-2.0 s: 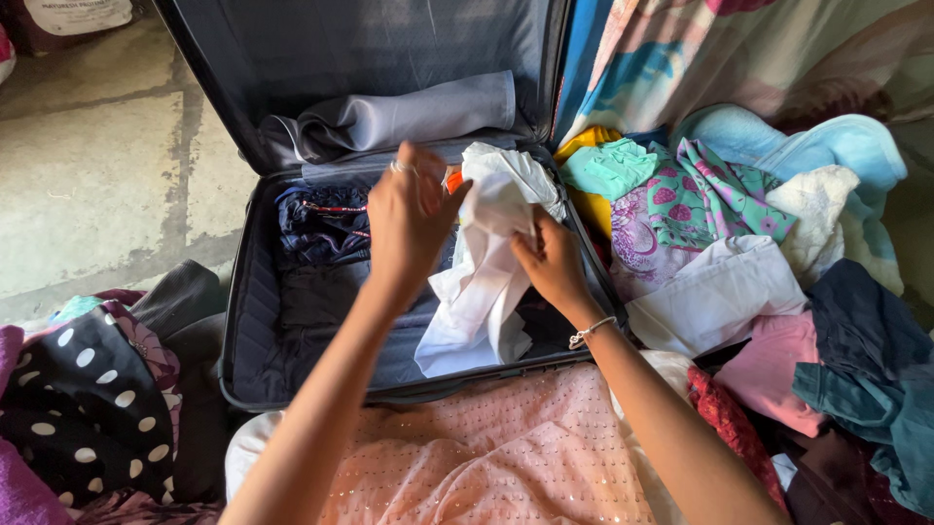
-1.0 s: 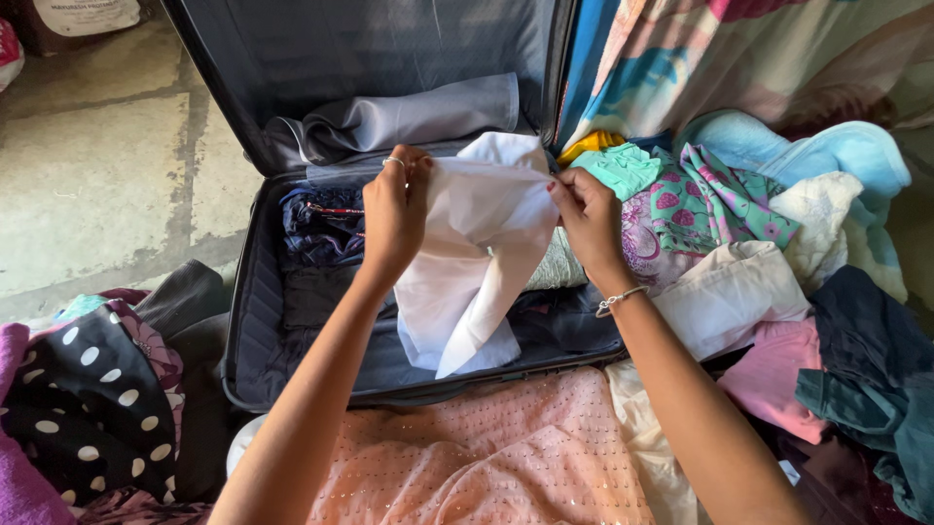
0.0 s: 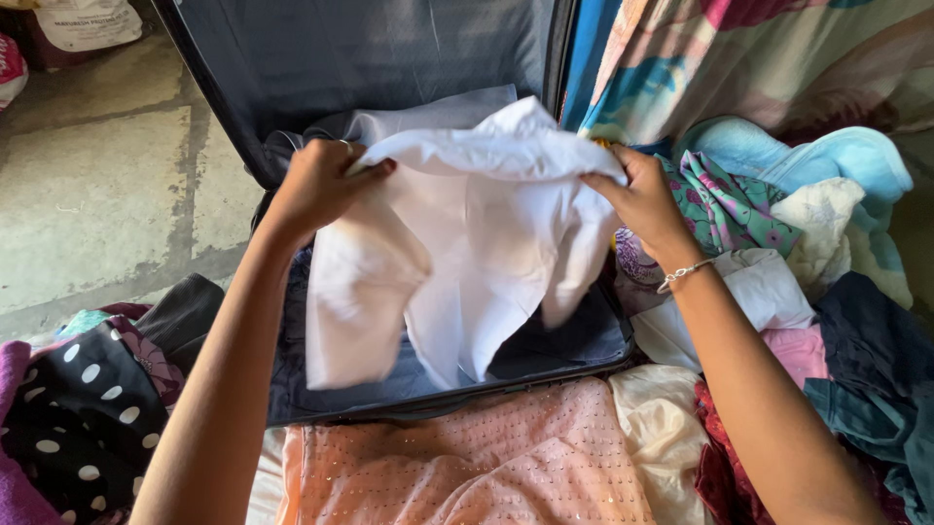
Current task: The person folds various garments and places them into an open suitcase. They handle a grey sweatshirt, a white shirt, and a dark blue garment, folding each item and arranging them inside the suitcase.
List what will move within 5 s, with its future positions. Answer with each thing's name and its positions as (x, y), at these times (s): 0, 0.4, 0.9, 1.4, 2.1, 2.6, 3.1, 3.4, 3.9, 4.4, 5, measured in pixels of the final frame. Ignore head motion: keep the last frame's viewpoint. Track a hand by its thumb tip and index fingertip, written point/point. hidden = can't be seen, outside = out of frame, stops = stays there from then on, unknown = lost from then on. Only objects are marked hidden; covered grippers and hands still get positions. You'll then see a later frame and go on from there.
white shirt: (460, 233) (471, 300) (483, 279) (457, 256) (432, 247) (418, 248) (402, 232) (444, 303) (435, 258) (446, 263) (400, 271)
left hand: (394, 170)/(370, 181) (513, 220)/(485, 227) (482, 214)/(484, 145) (415, 140)/(426, 124) (426, 201)/(403, 185) (399, 148)/(401, 138) (266, 80)/(377, 91) (393, 254)/(410, 252) (402, 227)/(400, 219) (425, 239)/(409, 189) (361, 223)/(360, 175)
right hand: (579, 181)/(581, 172) (506, 198)/(503, 209) (518, 223)/(500, 176) (519, 212)/(500, 200) (519, 182)/(511, 196) (518, 182)/(522, 182) (452, 245)/(445, 252) (467, 240)/(459, 231) (481, 219)/(478, 200) (483, 215)/(481, 179) (464, 273)/(464, 226)

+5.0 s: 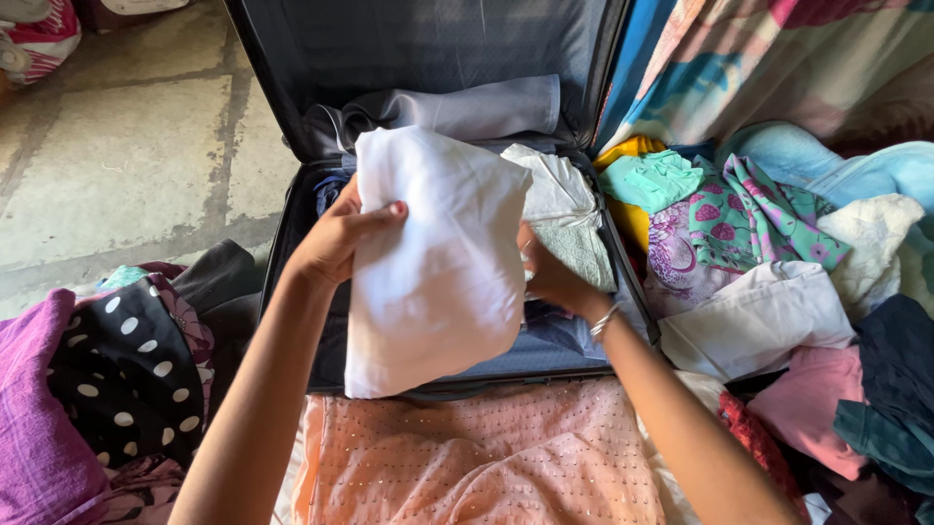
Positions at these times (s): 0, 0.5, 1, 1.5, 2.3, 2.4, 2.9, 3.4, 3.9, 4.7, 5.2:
white shirt: (435, 262) (402, 261) (483, 269) (469, 276) (474, 309) (469, 316) (471, 320) (476, 311) (463, 308) (446, 286) (468, 306)
left hand: (404, 213)/(405, 164) (353, 235)/(345, 168) (453, 273)/(433, 191) (464, 252)/(435, 203) (449, 270)/(431, 211) (447, 278)/(421, 215) (444, 310)/(445, 292) (438, 308)/(449, 278) (421, 274)/(433, 274) (421, 281)/(435, 280) (461, 334)/(415, 267)
right hand: (497, 269)/(500, 223) (523, 262)/(524, 263) (490, 259)/(485, 196) (499, 265)/(469, 199) (542, 259)/(503, 253) (521, 285)/(487, 284) (504, 301)/(501, 285) (522, 268)/(513, 290) (515, 289)/(510, 307) (500, 331)/(489, 257) (476, 296)/(491, 259)

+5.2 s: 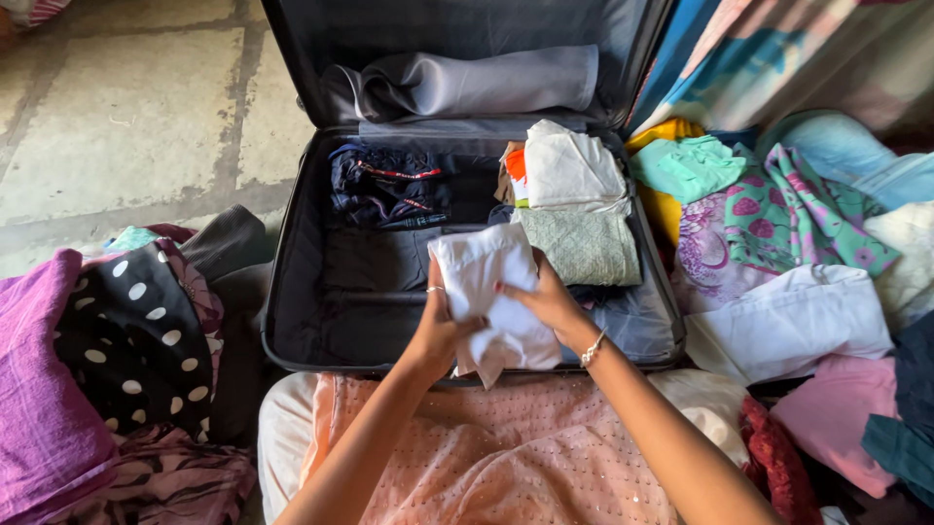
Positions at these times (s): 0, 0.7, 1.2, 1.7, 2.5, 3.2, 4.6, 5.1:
white shirt: (490, 296) (409, 266) (369, 220) (340, 166) (368, 198) (401, 261) stops
white drawstring pants: (788, 321) (788, 321) (788, 321) (788, 321) (788, 321) (788, 321) (687, 281) (580, 293)
left hand: (482, 324)/(436, 251) (419, 279)/(417, 286) (359, 251)/(358, 269) (405, 277)/(389, 234) (406, 291)/(386, 246) (483, 321)/(489, 295) (561, 278)/(580, 274) (512, 277)/(510, 272)
right hand: (498, 285)/(515, 246) (467, 314)/(465, 257) (433, 284)/(452, 244) (413, 265)/(415, 229) (426, 291)/(427, 256) (494, 325)/(492, 312) (755, 265)/(747, 250) (652, 277)/(639, 261)

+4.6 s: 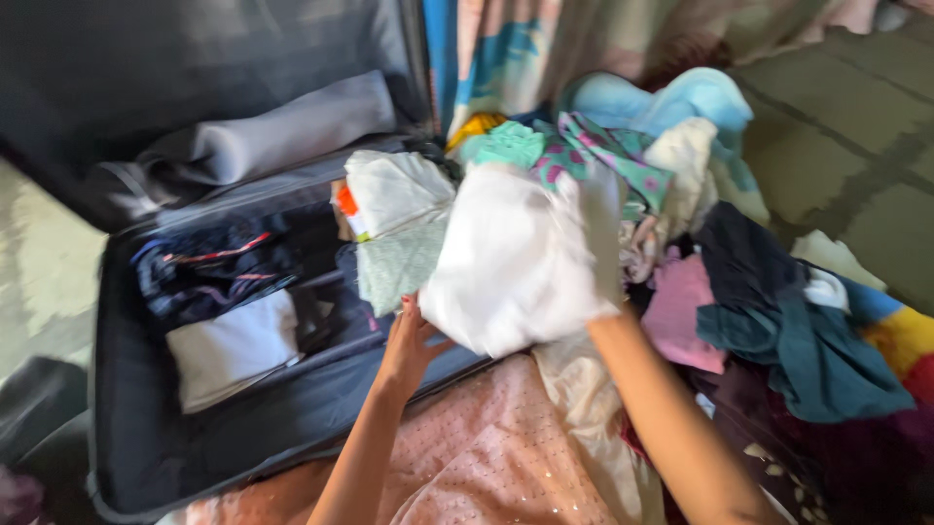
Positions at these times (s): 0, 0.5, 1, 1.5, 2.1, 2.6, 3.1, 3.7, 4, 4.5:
white drawstring pants: (518, 262) (430, 310) (404, 324) (383, 331) (376, 319) (294, 287) (301, 309) (295, 338) (297, 357) (306, 340)
left hand: (408, 302)/(431, 289) (364, 317)/(365, 312) (410, 326)/(381, 304) (336, 316)/(336, 297) (299, 312)/(309, 273) (162, 235)/(162, 230) (139, 230)/(147, 247) (312, 229)/(295, 236) (314, 244)/(272, 192) (325, 253)/(298, 229)
right hand: (566, 228)/(557, 217) (488, 270)/(475, 259) (429, 294)/(417, 302) (417, 291)/(421, 250) (437, 267)/(433, 251) (413, 198)/(399, 175) (382, 206)/(371, 204) (310, 265)/(290, 210) (336, 254)/(299, 208) (346, 255)/(334, 220)

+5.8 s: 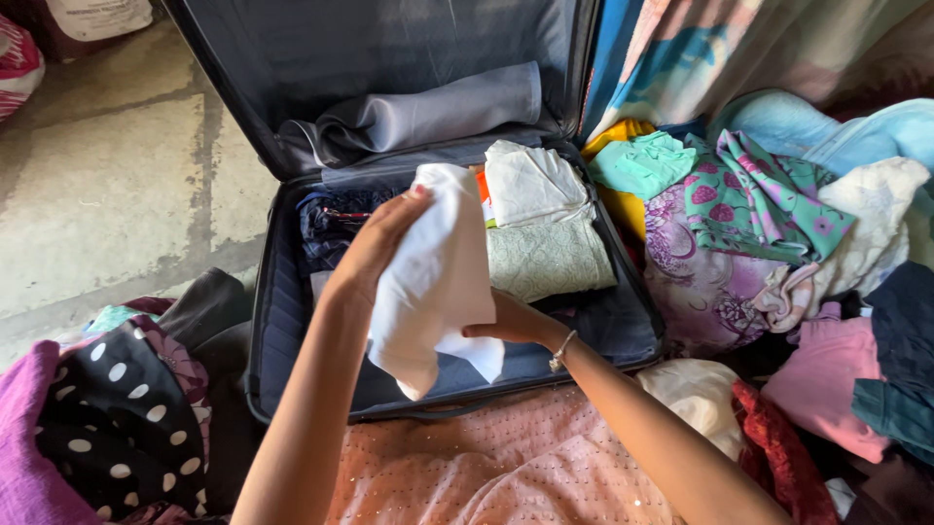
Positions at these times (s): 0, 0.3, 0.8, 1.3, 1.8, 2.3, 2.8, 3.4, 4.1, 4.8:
white drawstring pants: (435, 277) (440, 286) (427, 286) (419, 292) (433, 289) (445, 303) (463, 283) (453, 293) (485, 281) (497, 239)
left hand: (416, 189)/(436, 194) (466, 222)/(475, 227) (389, 205)/(398, 202) (365, 207)/(379, 217) (320, 213)/(336, 222) (309, 250)/(322, 253) (343, 278)/(349, 277) (355, 291)/(356, 286) (436, 244)/(438, 239) (442, 184)/(459, 184)
right hand: (464, 339)/(455, 300) (450, 311)/(443, 275) (497, 311)/(498, 297) (501, 316)/(497, 311) (533, 264)/(533, 262) (585, 291)/(601, 293) (600, 237)/(607, 230) (559, 288)/(563, 261) (483, 356)/(482, 282) (460, 351)/(460, 331)

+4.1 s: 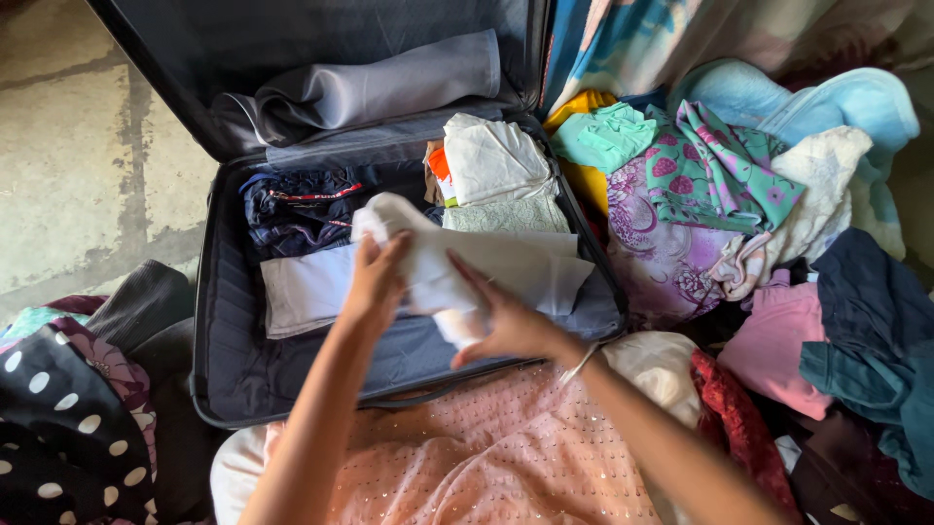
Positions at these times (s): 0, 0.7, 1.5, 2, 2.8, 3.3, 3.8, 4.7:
white drawstring pants: (460, 270) (469, 228) (415, 302) (402, 298) (362, 248) (323, 249) (326, 239) (407, 304)
left hand: (406, 233)/(408, 227) (407, 171)/(425, 170) (310, 278)/(327, 277) (386, 255)/(403, 238) (256, 207)/(269, 179) (215, 177)/(217, 159) (194, 186)/(197, 175) (415, 248)/(408, 219)
right hand: (460, 348)/(457, 272) (435, 346)/(435, 325) (553, 254)/(548, 242) (450, 303)/(465, 248) (493, 311)/(451, 302) (448, 335)/(406, 339) (451, 316)/(433, 284) (420, 282)/(428, 262)

